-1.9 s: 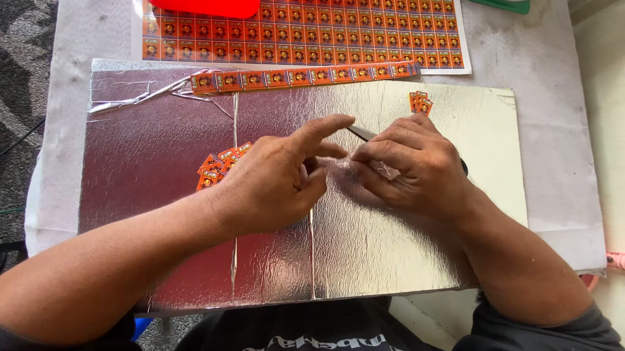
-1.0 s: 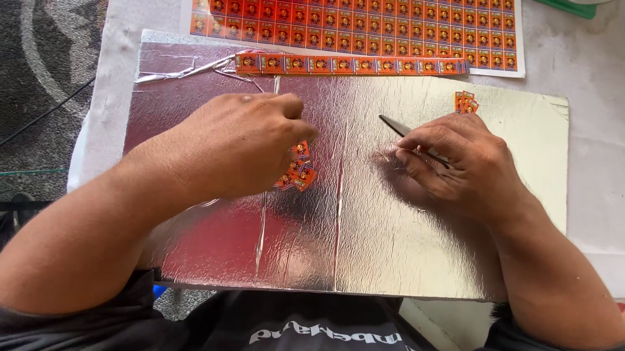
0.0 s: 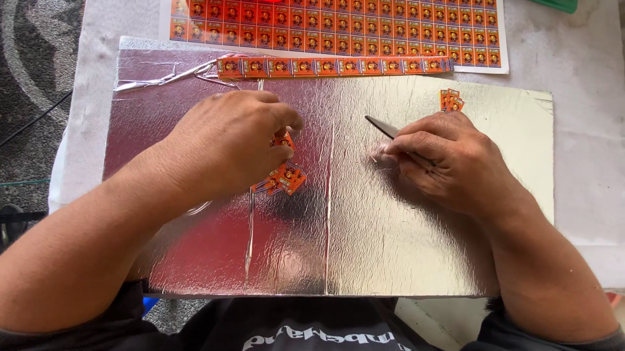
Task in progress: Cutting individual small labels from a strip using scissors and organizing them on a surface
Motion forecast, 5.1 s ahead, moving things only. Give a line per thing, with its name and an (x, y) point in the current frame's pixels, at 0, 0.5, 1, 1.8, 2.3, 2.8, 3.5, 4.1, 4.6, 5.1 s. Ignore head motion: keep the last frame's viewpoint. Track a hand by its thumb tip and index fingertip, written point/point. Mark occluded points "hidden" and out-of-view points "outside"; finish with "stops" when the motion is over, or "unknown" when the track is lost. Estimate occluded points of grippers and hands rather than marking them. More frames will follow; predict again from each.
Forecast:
black-handled scissors: (426, 155) (426, 155) (426, 155) (426, 155) (426, 155) (436, 153) (514, 98) (429, 169) (418, 178) (416, 182)
small orange label: hidden hidden hidden hidden hidden hidden (338, 133) (358, 130) (355, 130) (360, 131)
left hand: (288, 150)/(299, 127) (279, 129)/(292, 115) (273, 143)/(296, 120) (272, 147)/(300, 143) (274, 142)/(300, 142) (272, 144)/(290, 144) (336, 138)/(348, 124) (357, 134)/(359, 143) (357, 138)/(362, 139) (363, 140)/(365, 142)
right hand: (393, 157)/(389, 149) (393, 158)/(388, 144) (394, 157)/(392, 145) (415, 137)/(418, 130) (466, 165)/(455, 147) (467, 185)/(451, 154) (497, 148)/(517, 93) (431, 212)/(425, 163) (423, 219)/(406, 177) (419, 225)/(395, 181)

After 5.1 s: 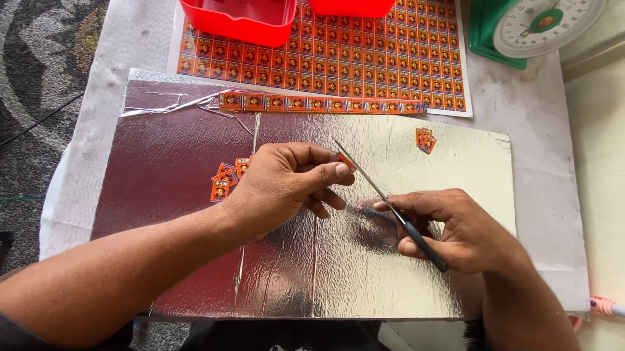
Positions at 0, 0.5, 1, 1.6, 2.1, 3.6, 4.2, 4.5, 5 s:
black-handled scissors: (394, 209) (393, 208) (390, 208) (388, 207) (387, 207) (387, 206) (415, 185) (428, 186) (423, 190)
small orange label: (345, 162) (347, 164) (346, 165) (346, 165) (345, 166) (346, 169) (344, 167) (349, 175) (350, 180)
left hand: (347, 170)/(349, 172) (348, 172)/(352, 173) (347, 172)/(351, 174) (348, 172)/(352, 175) (348, 175)/(350, 178) (349, 179)/(352, 180) (345, 176)/(347, 174) (346, 180)/(350, 179) (343, 185)/(351, 189)
right hand: (397, 248)/(376, 208) (396, 246)/(374, 208) (392, 247)/(371, 203) (390, 243)/(370, 202) (390, 245)/(371, 201) (387, 250)/(371, 202) (412, 222)/(430, 183) (446, 212)/(454, 206) (439, 213)/(441, 209)

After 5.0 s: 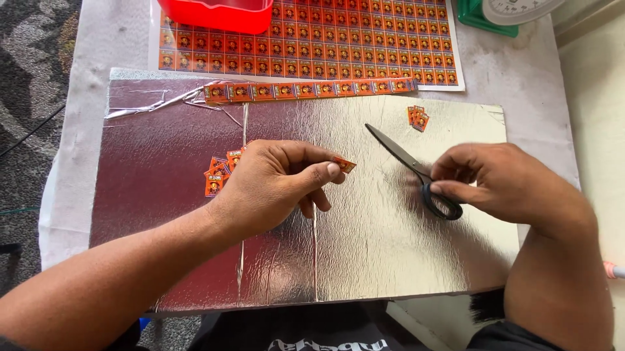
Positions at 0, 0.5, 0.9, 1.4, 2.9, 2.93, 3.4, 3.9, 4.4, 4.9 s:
small orange label: (345, 165) (351, 169) (435, 112) (412, 107) stops
small orange label: hidden hidden hidden hidden (269, 158) (277, 160) (338, 172) (352, 173) (367, 164) (349, 167)
left hand: (338, 170)/(346, 173) (341, 173)/(355, 173) (308, 163)/(315, 148) (254, 153)/(275, 145) (269, 157)/(285, 127) (276, 157)/(290, 126) (339, 168)/(342, 128) (336, 160)/(345, 132) (330, 158)/(338, 135) (343, 180)/(352, 157)
right hand: (437, 191)/(439, 187) (361, 180)/(368, 170) (445, 107)/(441, 96) (429, 120)/(427, 106) (448, 123)/(448, 109) (447, 122)/(447, 109) (375, 164)/(373, 153) (365, 170)/(360, 163) (380, 159)/(370, 157) (376, 166)/(370, 159)

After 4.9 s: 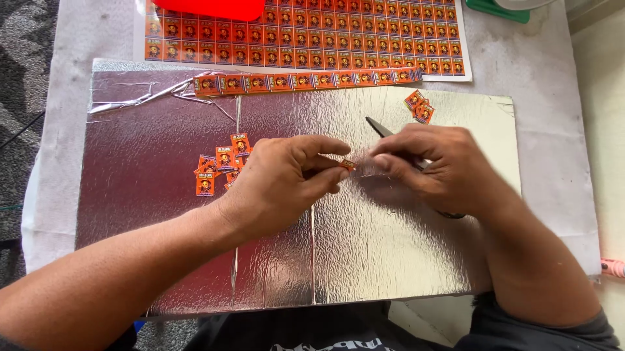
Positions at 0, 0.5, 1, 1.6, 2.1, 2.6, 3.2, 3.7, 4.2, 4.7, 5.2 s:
black-handled scissors: (421, 162) (421, 162) (408, 171) (390, 183) (385, 181) (383, 181) (383, 181) (383, 181) (383, 180) (385, 178) (404, 153)
small orange label: (348, 165) (347, 167) (335, 161) (336, 157) (335, 158) stops
left hand: (341, 178)/(351, 154) (342, 174)/(349, 172) (334, 166)/(339, 167) (332, 162)/(339, 167) (332, 162)/(339, 167) (334, 163)/(338, 167) (334, 164)/(339, 169) (334, 165)/(339, 170) stops
right hand: (375, 164)/(369, 156) (445, 192)/(434, 163) (419, 214)/(394, 173) (412, 230)/(381, 184) (404, 228)/(377, 180) (404, 227)/(378, 180) (403, 227)/(380, 180) (403, 226)/(378, 182) (403, 227)/(378, 180) (404, 225)/(381, 182) (429, 183)/(427, 156)

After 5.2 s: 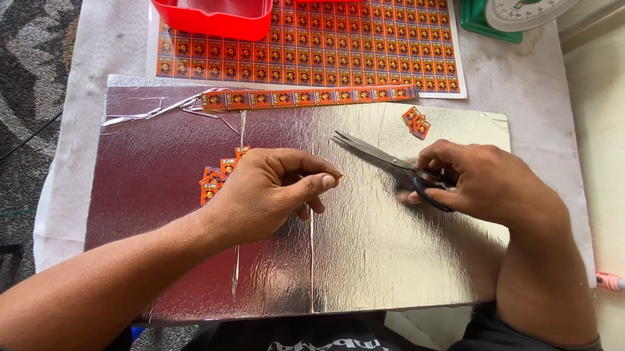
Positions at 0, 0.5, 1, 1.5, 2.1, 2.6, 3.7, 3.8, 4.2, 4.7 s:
small orange label: (335, 175) (334, 178) (343, 190) (373, 176) hidden hidden hidden hidden hidden hidden
small orange label: hidden hidden hidden hidden hidden hidden hidden hidden (307, 197) (322, 180)
left hand: (333, 182)/(339, 181) (331, 183)/(343, 176) (337, 191)/(346, 160) (337, 205)/(349, 176) (278, 174)/(284, 156) (271, 179)/(266, 183) (267, 194)/(291, 175) (268, 191)/(293, 184) (304, 196)/(316, 192) (320, 180)/(330, 176)
right hand: (426, 195)/(424, 170) (438, 195)/(430, 184) (388, 197)/(384, 181) (383, 176)/(381, 168) (440, 115)/(442, 110) (436, 123)/(437, 112) (428, 132)/(432, 120) (428, 132)/(431, 120) (427, 167)/(425, 148) (432, 202)/(413, 164)

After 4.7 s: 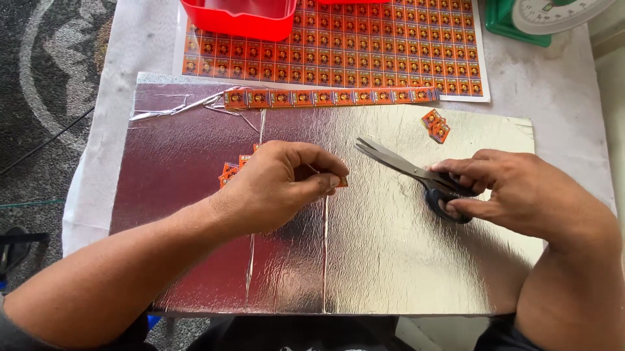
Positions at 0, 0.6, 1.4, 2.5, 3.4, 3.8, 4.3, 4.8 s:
black-handled scissors: (423, 175) (430, 179) (403, 204) (392, 201) stops
small orange label: (340, 181) (338, 168) (343, 165) (347, 168) stops
left hand: (337, 182)/(348, 178) (336, 174)/(341, 163) (342, 169)/(349, 170) (343, 170)/(352, 172) stops
right hand: (451, 209)/(432, 169) (437, 222)/(421, 176) (410, 241)/(383, 201) (399, 240)/(376, 200) (400, 244)/(374, 199) stops

